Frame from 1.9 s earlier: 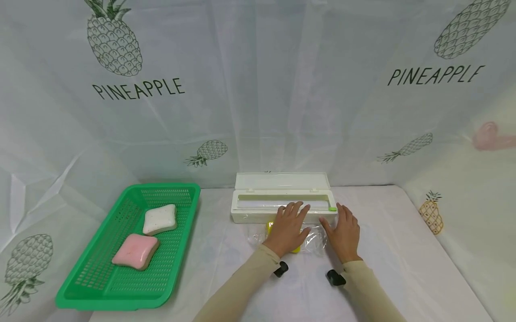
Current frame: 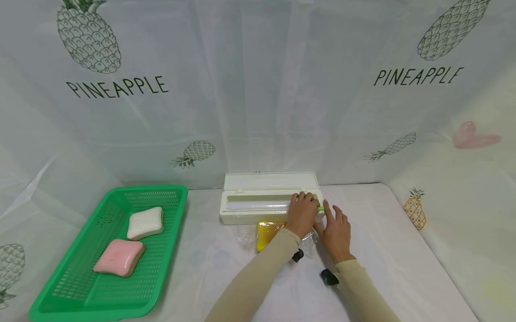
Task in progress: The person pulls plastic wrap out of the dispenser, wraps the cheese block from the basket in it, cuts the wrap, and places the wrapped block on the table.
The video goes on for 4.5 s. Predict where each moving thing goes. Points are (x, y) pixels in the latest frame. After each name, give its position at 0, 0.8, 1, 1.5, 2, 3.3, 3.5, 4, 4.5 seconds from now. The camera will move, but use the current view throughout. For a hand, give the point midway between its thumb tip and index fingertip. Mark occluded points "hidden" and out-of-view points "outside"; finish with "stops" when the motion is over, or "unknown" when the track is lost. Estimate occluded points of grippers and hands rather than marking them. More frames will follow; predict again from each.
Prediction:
green cutter slider: (320, 208) (320, 209) (320, 208) (313, 209) (310, 208) (308, 210) (307, 210) (305, 209) (301, 209)
left hand: (322, 209) (322, 209) (321, 208) (315, 210) (313, 210) (310, 210) (309, 211) (306, 211) (303, 211)

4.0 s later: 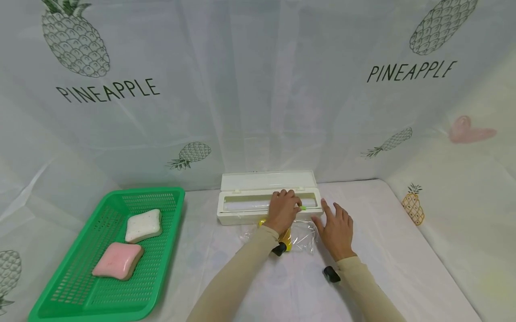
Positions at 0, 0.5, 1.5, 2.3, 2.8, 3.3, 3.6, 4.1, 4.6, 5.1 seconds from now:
green cutter slider: (302, 207) (298, 208) (279, 208) (273, 209) (270, 209) (244, 211) (242, 211) (233, 212) (227, 211) (225, 212)
left hand: (304, 210) (300, 210) (281, 211) (274, 212) (271, 212) (245, 213) (241, 214) (232, 214) (225, 215) (222, 214)

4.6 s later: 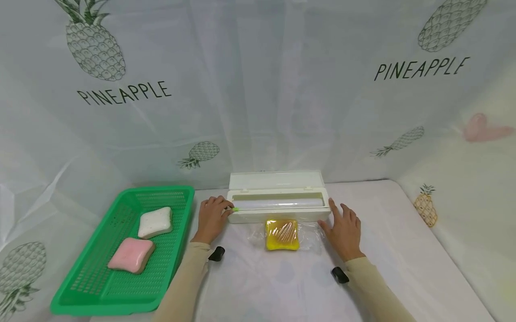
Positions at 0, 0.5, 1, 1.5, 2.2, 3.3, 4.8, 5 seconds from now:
left hand: (233, 213) (230, 212) (227, 212) (233, 211) (245, 216) (240, 233) (275, 238) (278, 241)
right hand: (328, 213) (329, 213) (330, 213) (330, 213) (325, 215) (323, 236) (292, 237) (288, 240)

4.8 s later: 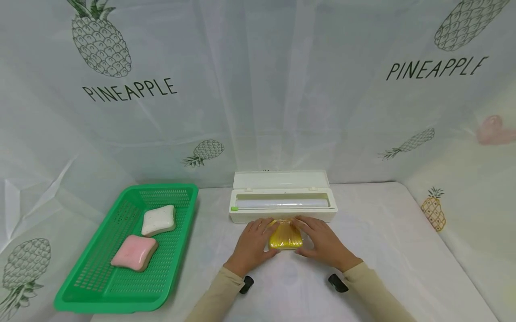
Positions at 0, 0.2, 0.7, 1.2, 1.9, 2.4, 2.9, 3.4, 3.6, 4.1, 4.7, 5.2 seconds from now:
yellow cheese block: (285, 234) (286, 235) (285, 235) (283, 237) (282, 240) (282, 242) (283, 253) stops
clear plastic wrap sheet: (285, 234) (286, 235) (285, 235) (284, 237) (288, 247) (283, 245) (283, 253) stops
left hand: (279, 239) (283, 242) (279, 242) (277, 242) (288, 260) (287, 263) (285, 283) (281, 269) (281, 268) (282, 260) (282, 260) (284, 274)
right hand: (297, 238) (293, 241) (293, 241) (289, 248) (304, 244) (299, 258) (298, 271) (294, 277) (294, 271) (295, 259) (294, 261) (289, 269)

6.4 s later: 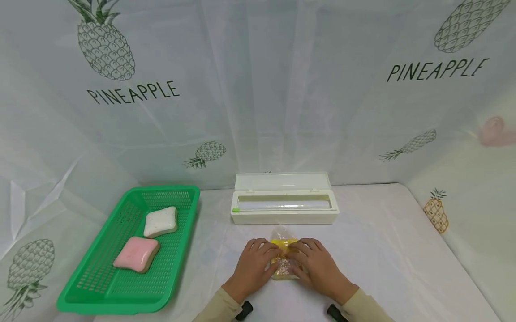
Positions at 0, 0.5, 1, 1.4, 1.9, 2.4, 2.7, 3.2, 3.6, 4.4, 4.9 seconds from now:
left hand: (283, 261) (273, 240) (273, 236) (280, 243) (280, 251) (281, 253) (285, 260) (285, 261) (286, 262) (288, 266) (288, 271)
right hand: (289, 265) (288, 237) (287, 239) (292, 248) (291, 258) (290, 258) (284, 256) (283, 260) (283, 259) (288, 251) (298, 250)

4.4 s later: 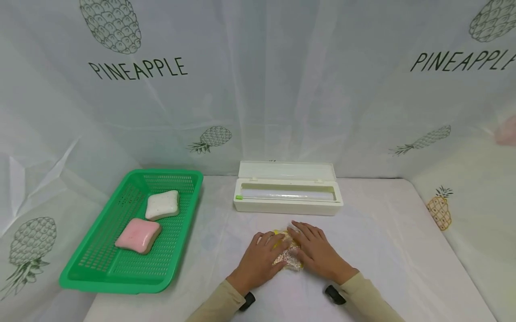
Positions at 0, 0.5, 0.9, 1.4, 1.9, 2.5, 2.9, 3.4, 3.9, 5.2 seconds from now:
yellow cheese block: (287, 250) (289, 248) (288, 247) (288, 247) (284, 244) (293, 243) (315, 244) (346, 244) (366, 243) (369, 243)
clear plastic wrap sheet: (288, 251) (290, 249) (289, 246) (288, 247) (284, 244) (293, 243) (315, 244) (346, 244) (366, 243) (369, 243)
left hand: (291, 258) (290, 262) (286, 253) (274, 240) (275, 246) (283, 247) (306, 246) (337, 245) (357, 245) (340, 240)
right hand: (292, 242) (301, 242) (304, 240) (302, 240) (296, 247) (304, 247) (327, 249) (359, 249) (380, 248) (381, 244)

